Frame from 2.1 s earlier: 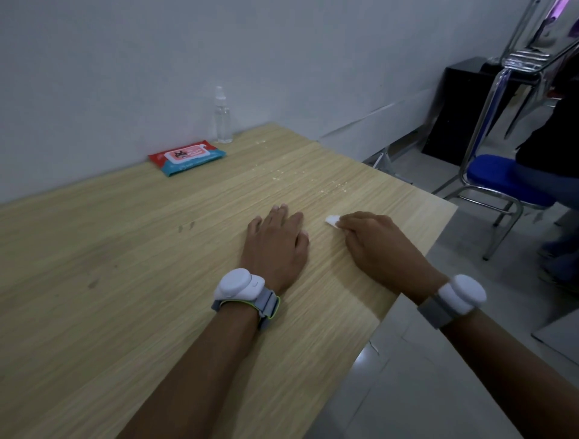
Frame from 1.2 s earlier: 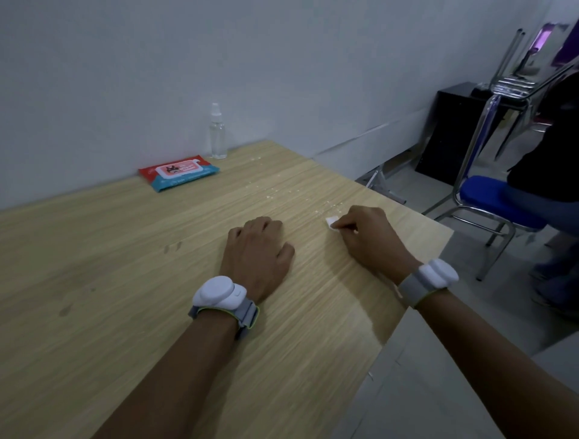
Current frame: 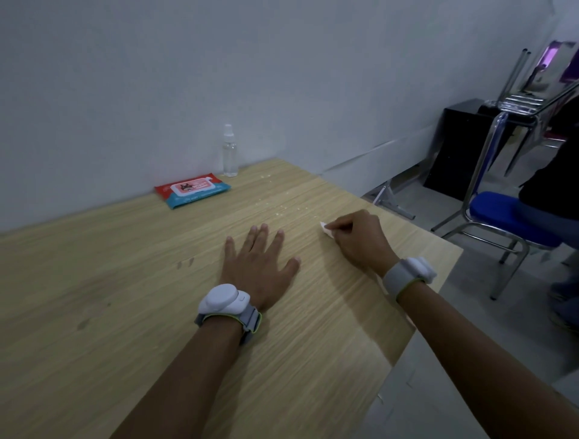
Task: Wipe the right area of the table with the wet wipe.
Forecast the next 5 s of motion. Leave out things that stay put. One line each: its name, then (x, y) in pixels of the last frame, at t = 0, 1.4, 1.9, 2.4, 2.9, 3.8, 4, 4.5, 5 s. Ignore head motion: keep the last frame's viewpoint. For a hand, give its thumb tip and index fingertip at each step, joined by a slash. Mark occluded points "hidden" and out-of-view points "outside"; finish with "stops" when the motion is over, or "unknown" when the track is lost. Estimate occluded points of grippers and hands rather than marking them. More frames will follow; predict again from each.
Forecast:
small folded white wet wipe: (327, 229) (392, 224) (337, 221) (322, 231) (326, 220) (339, 207) (342, 197) (334, 196) (310, 202)
left hand: (296, 254)/(281, 227) (295, 255)/(280, 228) (296, 253)/(282, 228) (295, 253)/(281, 227) (276, 243)/(264, 223) (264, 225)/(256, 207) stops
right hand: (324, 226)/(327, 227) (400, 224)/(395, 224) (341, 218)/(342, 225) (332, 233)/(327, 232) (333, 218)/(328, 220) (340, 205)/(339, 208) (345, 195)/(343, 196) (342, 198)/(336, 200) (313, 204)/(311, 205)

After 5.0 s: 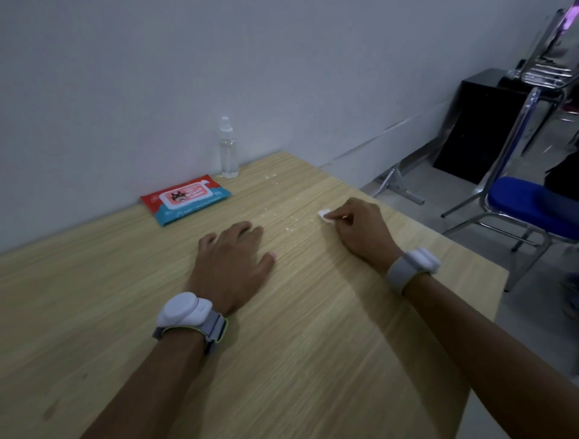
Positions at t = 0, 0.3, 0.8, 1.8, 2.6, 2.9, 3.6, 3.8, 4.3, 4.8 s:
small folded white wet wipe: (326, 215) (310, 219) (309, 222) (295, 213) (282, 224) (281, 255) (274, 271) (280, 259) (282, 275) (232, 270)
left hand: (272, 250)/(262, 225) (272, 248)/(261, 225) (262, 242)/(257, 224) (245, 241)/(246, 223) (245, 243)/(246, 224) (244, 242)/(246, 225) (247, 243)/(247, 222) (246, 245)/(246, 222) (245, 244)/(243, 223) (206, 239)/(214, 218)
right hand: (329, 218)/(326, 219) (313, 219)/(310, 223) (319, 222)/(311, 221) (304, 218)/(295, 215) (284, 223)/(283, 226) (287, 256)/(279, 255) (287, 276)/(275, 273) (290, 257)/(280, 255) (300, 278)/(284, 275) (247, 274)/(231, 274)

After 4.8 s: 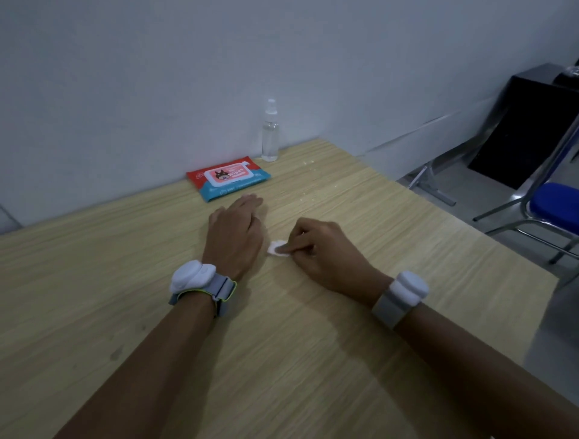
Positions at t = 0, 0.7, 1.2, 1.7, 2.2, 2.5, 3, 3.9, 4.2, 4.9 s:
small folded white wet wipe: (277, 248) (248, 229) (342, 203) (331, 185) (332, 186) (305, 194) (305, 199) (320, 186) (309, 192) (305, 192)
left hand: (252, 216)/(260, 198) (229, 227)/(235, 210) (262, 227)/(253, 232) (279, 220)/(276, 201) (280, 220)/(275, 200) (282, 219)/(277, 199) (281, 220)/(276, 200) (278, 211)/(274, 203) (290, 205)/(278, 210) (293, 204)/(292, 191)
right hand: (291, 253)/(276, 251) (258, 235)/(254, 238) (350, 205)/(343, 203) (340, 185)/(335, 185) (339, 184)/(342, 190) (306, 191)/(303, 190) (308, 196)/(310, 207) (324, 183)/(323, 189) (317, 192)/(311, 194) (315, 193)/(308, 194)

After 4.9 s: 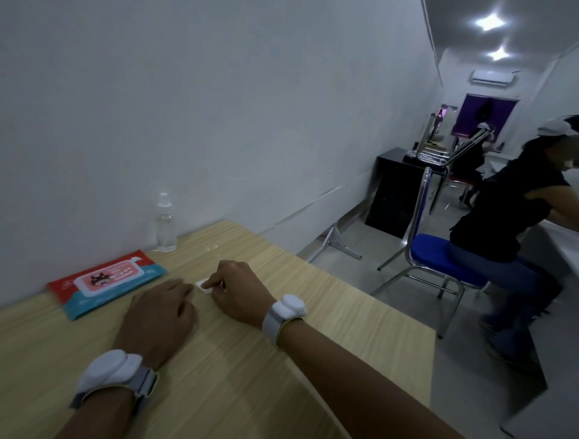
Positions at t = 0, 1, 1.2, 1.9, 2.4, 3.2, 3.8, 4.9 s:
small folded white wet wipe: (204, 285) (210, 269) (218, 263) (213, 268) (222, 257) (207, 260) (229, 248) (212, 245)
left hand: (190, 301)/(189, 285) (186, 296)/(183, 281) (186, 295)/(185, 277) (188, 296)/(186, 279) (187, 296)/(185, 279) (196, 295)/(185, 270) stops
right hand: (215, 285)/(208, 286) (218, 268)/(212, 272) (225, 264)/(219, 264) (220, 268)/(216, 270) (229, 257)/(223, 259) (216, 263)/(209, 263) (238, 252)/(236, 260) (220, 247)/(214, 249)

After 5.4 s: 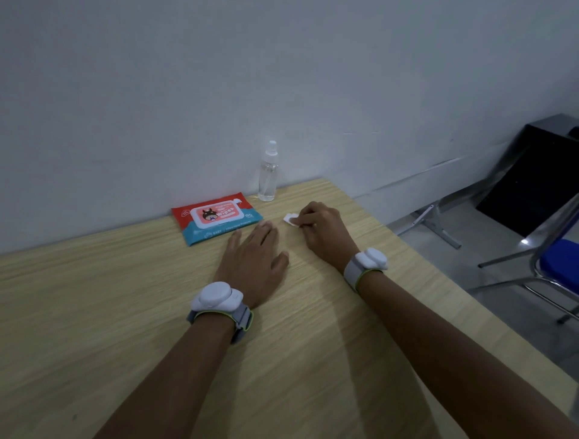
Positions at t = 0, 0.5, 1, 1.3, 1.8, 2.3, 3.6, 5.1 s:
small folded white wet wipe: (290, 219) (292, 200) (318, 207) (323, 199) (301, 195) (320, 182) (299, 210) (311, 189)
left hand: (286, 249)/(276, 224) (282, 247)/(275, 226) (289, 254)/(289, 241) (292, 243)/(287, 242) (304, 236)/(304, 223) (305, 234)/(305, 215) (272, 246)/(271, 240) (303, 237)/(302, 216)
right hand: (308, 225)/(295, 222) (300, 206)/(291, 201) (326, 209)/(319, 209) (326, 199)/(320, 202) (311, 197)/(302, 198) (328, 182)/(318, 182) (307, 211)/(299, 209) (318, 187)/(312, 188)

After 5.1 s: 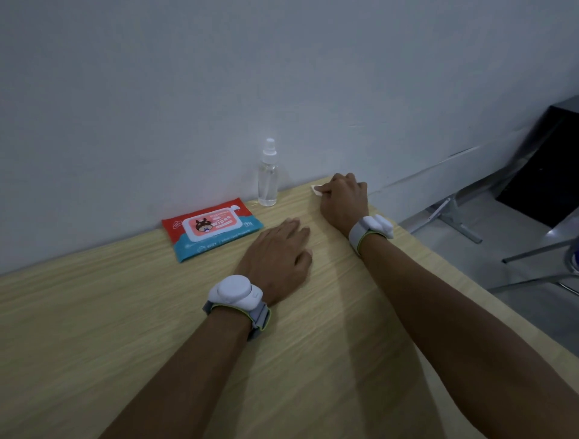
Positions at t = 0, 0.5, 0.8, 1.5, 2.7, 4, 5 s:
small folded white wet wipe: (317, 189) (322, 202) (295, 230) (265, 277) (351, 248) (258, 296) (298, 331)
left hand: (308, 246)/(307, 221) (298, 238)/(301, 220) (274, 263)/(282, 241) (253, 289)/(255, 261) (315, 276)/(324, 250) (174, 352)/(178, 305) (194, 353)/(203, 309)
right hand: (324, 187)/(317, 189) (331, 203)/(321, 201) (308, 236)/(294, 231) (279, 289)/(260, 283) (361, 254)/(348, 254) (269, 304)/(259, 295) (312, 337)/(294, 331)

